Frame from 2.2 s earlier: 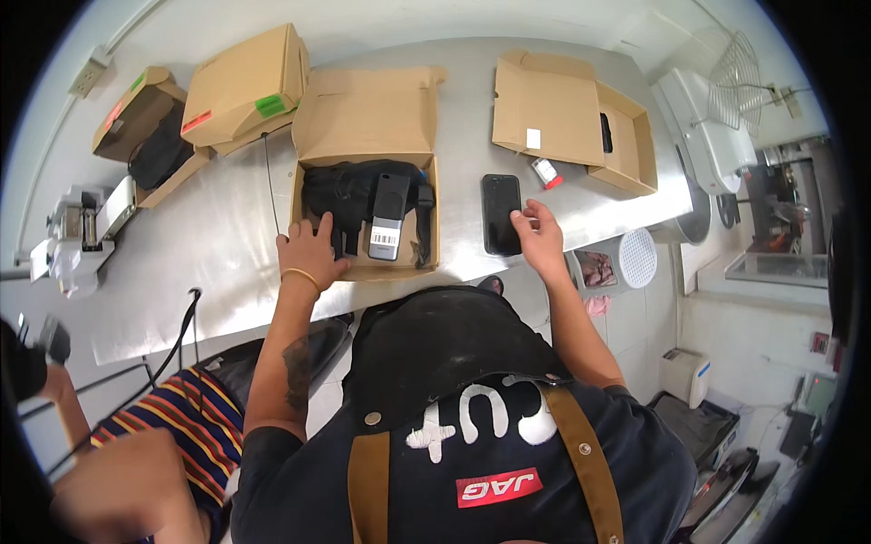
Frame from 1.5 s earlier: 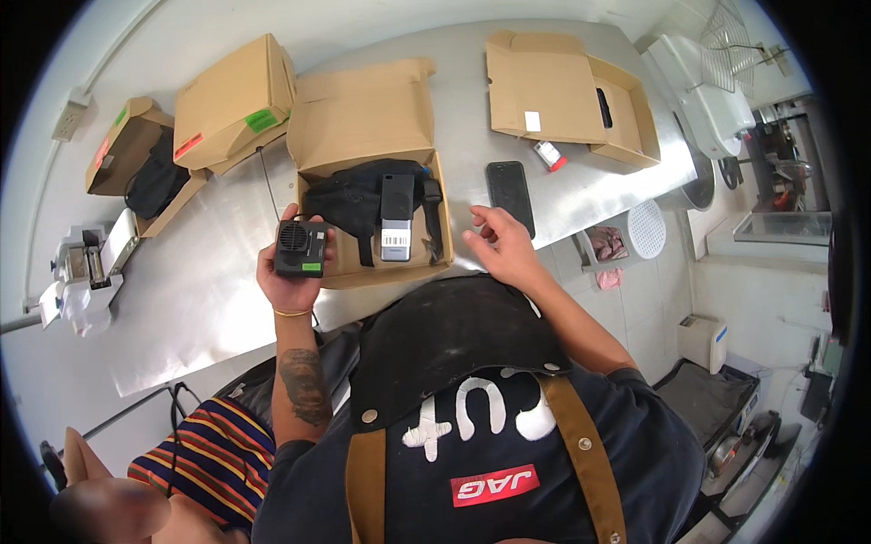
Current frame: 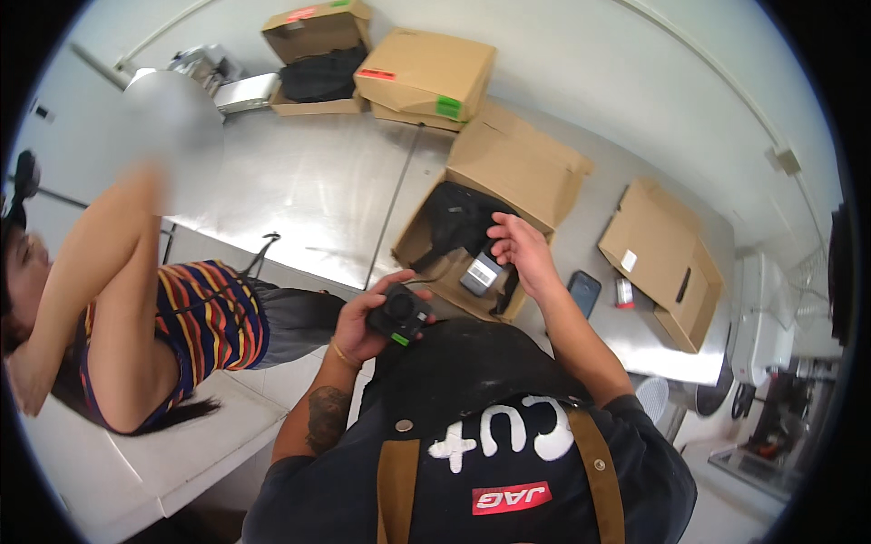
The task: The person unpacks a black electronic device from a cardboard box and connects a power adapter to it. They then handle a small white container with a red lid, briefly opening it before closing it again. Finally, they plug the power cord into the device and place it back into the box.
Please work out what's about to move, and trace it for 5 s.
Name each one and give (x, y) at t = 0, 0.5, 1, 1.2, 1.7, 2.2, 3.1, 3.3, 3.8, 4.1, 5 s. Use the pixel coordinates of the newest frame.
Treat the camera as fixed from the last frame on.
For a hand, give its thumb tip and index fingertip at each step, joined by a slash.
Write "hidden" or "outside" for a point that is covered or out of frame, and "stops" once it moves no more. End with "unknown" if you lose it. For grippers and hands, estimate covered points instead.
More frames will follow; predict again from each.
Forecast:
small black fan device with green labels and cable: (400, 314) (378, 308) (365, 301) (337, 279) (400, 272) (402, 270) (443, 275) (454, 284) (474, 292) (486, 284) (475, 271)
long black power pack with barcode label: (485, 268) (485, 268) (485, 268) (485, 268) (485, 268) (493, 260) (542, 293) (543, 297) (545, 286) (545, 275) (533, 280)
left hand: (378, 295)/(411, 271) (351, 291)/(387, 264) (337, 285)/(377, 256) (298, 270)/(345, 223) (377, 253)/(415, 240) (386, 249)/(418, 242) (418, 255)/(455, 238) (426, 265)/(463, 241) (488, 315)/(455, 251) (493, 318)/(454, 234) (450, 254)/(474, 240)
right hand: (507, 220)/(494, 218) (503, 258)/(494, 233) (496, 283)/(493, 258) (476, 321)/(470, 306) (492, 316)/(492, 303) (467, 278)/(496, 244) (571, 268)/(533, 258) (570, 271)/(530, 267) (531, 307)/(544, 245) (529, 298)/(540, 239) (514, 302)/(539, 257)

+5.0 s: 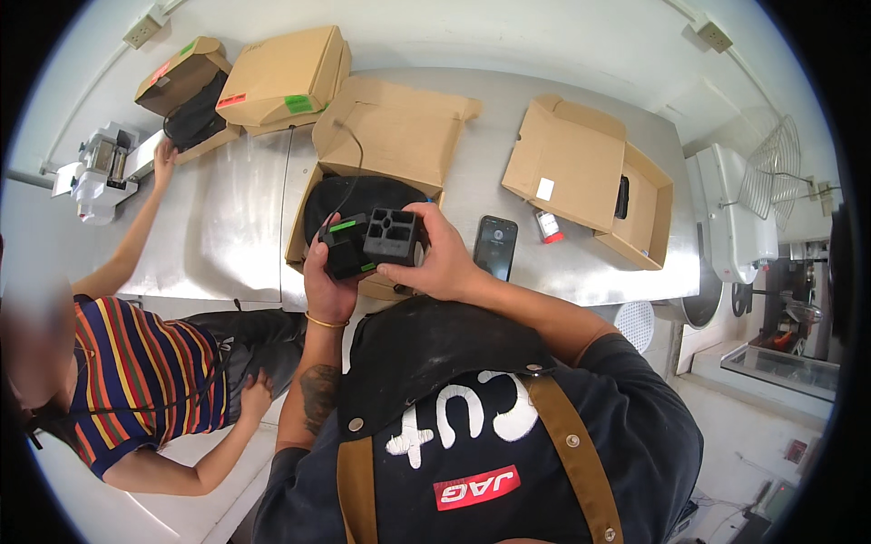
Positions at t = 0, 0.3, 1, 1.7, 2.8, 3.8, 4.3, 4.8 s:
small black fan device with green labels and cable: (347, 248) (328, 254) (347, 261) (392, 274) (385, 246) (349, 194) (369, 196) (368, 188)
long black power pack with barcode label: (392, 238) (406, 255) (373, 236) (371, 239) (344, 211) (310, 190) (324, 190) (320, 195)
left hand: (311, 240)/(342, 218) (324, 263)/(317, 228) (356, 279)/(343, 250) (403, 292)/(380, 257) (395, 268)/(368, 234) (341, 200)/(345, 205) (328, 209)/(325, 191) (329, 192)/(332, 186)
right hand: (386, 266)/(401, 212) (395, 274)/(406, 221) (394, 251)/(367, 206) (413, 245)/(408, 233) (390, 270)/(391, 208) (346, 222)/(368, 164) (360, 220)/(382, 160) (361, 212)/(379, 154)

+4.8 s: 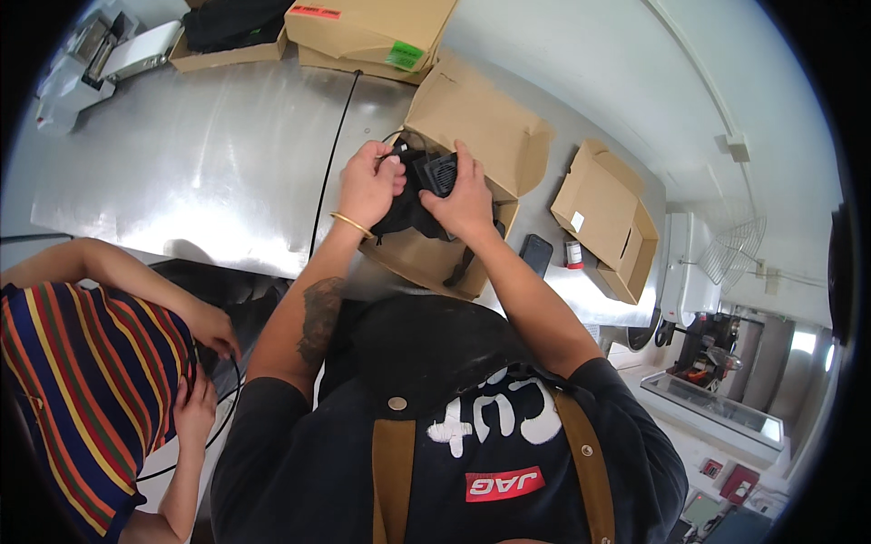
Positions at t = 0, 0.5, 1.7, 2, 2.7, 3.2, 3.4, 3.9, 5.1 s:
small black fan device with green labels and cable: (441, 174) (483, 208) (442, 239) (427, 241) (425, 265) (441, 279) (433, 278) (451, 276) (485, 280)
long black power pack with barcode label: (419, 174) (449, 230) (434, 212) (424, 217) (420, 236) (430, 249) (424, 249) (432, 255) (467, 256)
left hand: (396, 164)/(398, 157) (418, 186)/(417, 176) (391, 239)/(383, 245) (379, 227)/(376, 243) (367, 251)/(367, 247) (384, 258)/(368, 221) (382, 250)/(375, 226) (391, 277)/(394, 245) (425, 280)/(434, 245)
right hand: (426, 197)/(462, 144) (459, 232)/(500, 164) (421, 263)/(456, 208) (408, 259)/(444, 208) (412, 284)/(438, 229) (435, 308)/(447, 238) (430, 306)/(438, 241) (443, 312)/(453, 246) (478, 315)/(479, 234)

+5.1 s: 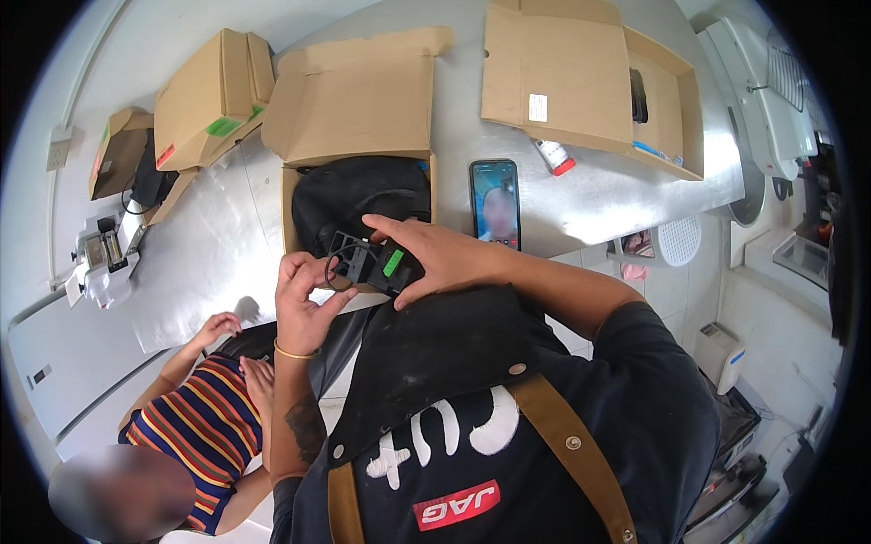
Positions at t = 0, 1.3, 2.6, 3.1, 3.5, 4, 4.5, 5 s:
small black fan device with green labels and cable: (396, 268) (305, 272) (356, 318) (359, 248) hidden hidden hidden hidden
long black power pack with barcode label: (357, 258) (338, 276) (337, 272) (347, 221) (345, 250) (359, 235) (374, 235) (376, 231)
left hand: (348, 290)/(334, 259) (312, 286)/(312, 228) (382, 339)/(294, 251) (380, 262)/(312, 207) (370, 265)/(313, 217) (369, 251)/(335, 212) (384, 257)/(348, 213) (384, 252)/(351, 208)
right hand: (401, 309)/(368, 223) (358, 260)/(357, 250) (421, 217)/(401, 188) (390, 192)/(377, 185) (364, 213)/(347, 188) (405, 198)/(378, 181) (406, 215)/(391, 202) (405, 214)/(394, 197)

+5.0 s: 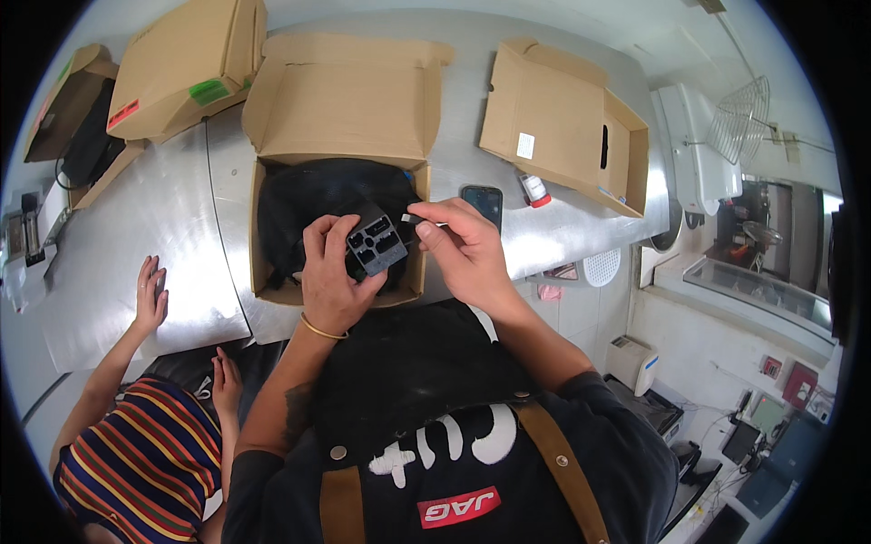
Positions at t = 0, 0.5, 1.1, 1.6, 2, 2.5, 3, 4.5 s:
long black power pack with barcode label: (376, 243) (377, 231) (351, 241) (385, 233) (387, 240) (359, 234) (367, 228) (325, 217)
left hand: (377, 266)/(354, 216) (375, 255)/(362, 203) (363, 263)/(338, 213) (393, 258)/(376, 205) (395, 262)/(379, 209) (378, 262)/(357, 211) (389, 261)/(368, 209) (339, 240)/(315, 190)
right hand: (423, 228)/(413, 210) (422, 237)/(424, 216) (419, 235)/(418, 214) (418, 236)/(422, 227) (412, 242)/(415, 232) (395, 255)/(394, 238) (400, 259)/(403, 241) (390, 269)/(401, 183)

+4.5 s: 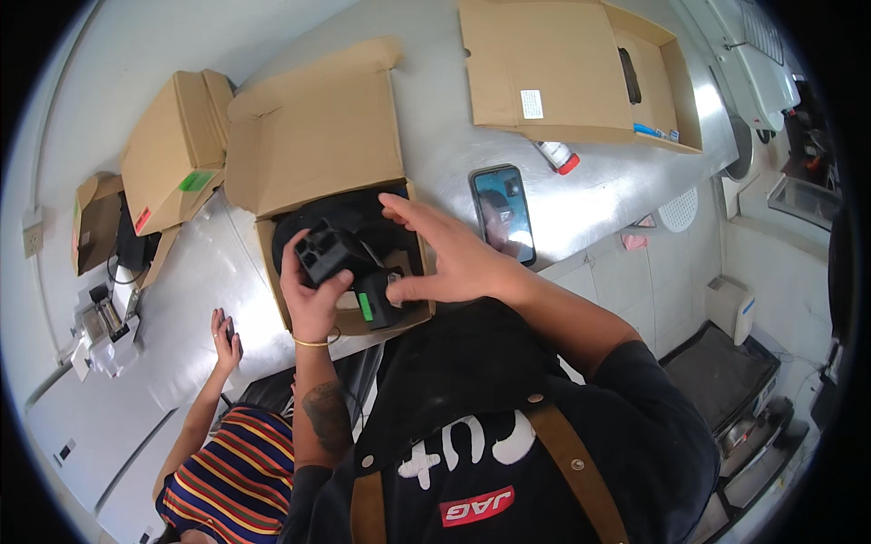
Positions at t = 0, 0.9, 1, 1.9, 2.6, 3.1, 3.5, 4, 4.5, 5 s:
small black fan device with green labels and cable: (377, 301) (371, 375) (376, 377) (411, 401) (401, 399) (362, 330) (320, 307) (334, 273) (376, 264) hidden
long black power pack with barcode label: (331, 254) (352, 325) (354, 328) (410, 329) (410, 313) (369, 270) (346, 248) (336, 226) (344, 242) hidden
black smartphone: (502, 216) (502, 216) (502, 216) (502, 216) (502, 216) (502, 216) (502, 216) (502, 216) (501, 211) (362, 321)
left hand: (348, 273)/(316, 232) (282, 315)/(293, 297) (286, 320)/(298, 303) (332, 332)/(334, 330) (286, 383)/(340, 345) (329, 349)/(344, 320) (302, 299)/(321, 265) (292, 270)/(312, 251) (314, 293)/(300, 270) (315, 379)/(366, 295)
right hand: (392, 297)/(381, 207) (380, 348)/(359, 285) (384, 352)/(357, 294) (438, 357)/(395, 343) (440, 338)/(412, 343) (380, 273)/(363, 304) (340, 288)/(351, 239) (466, 265)/(500, 208) (485, 260)/(524, 188) (472, 376)/(453, 281)

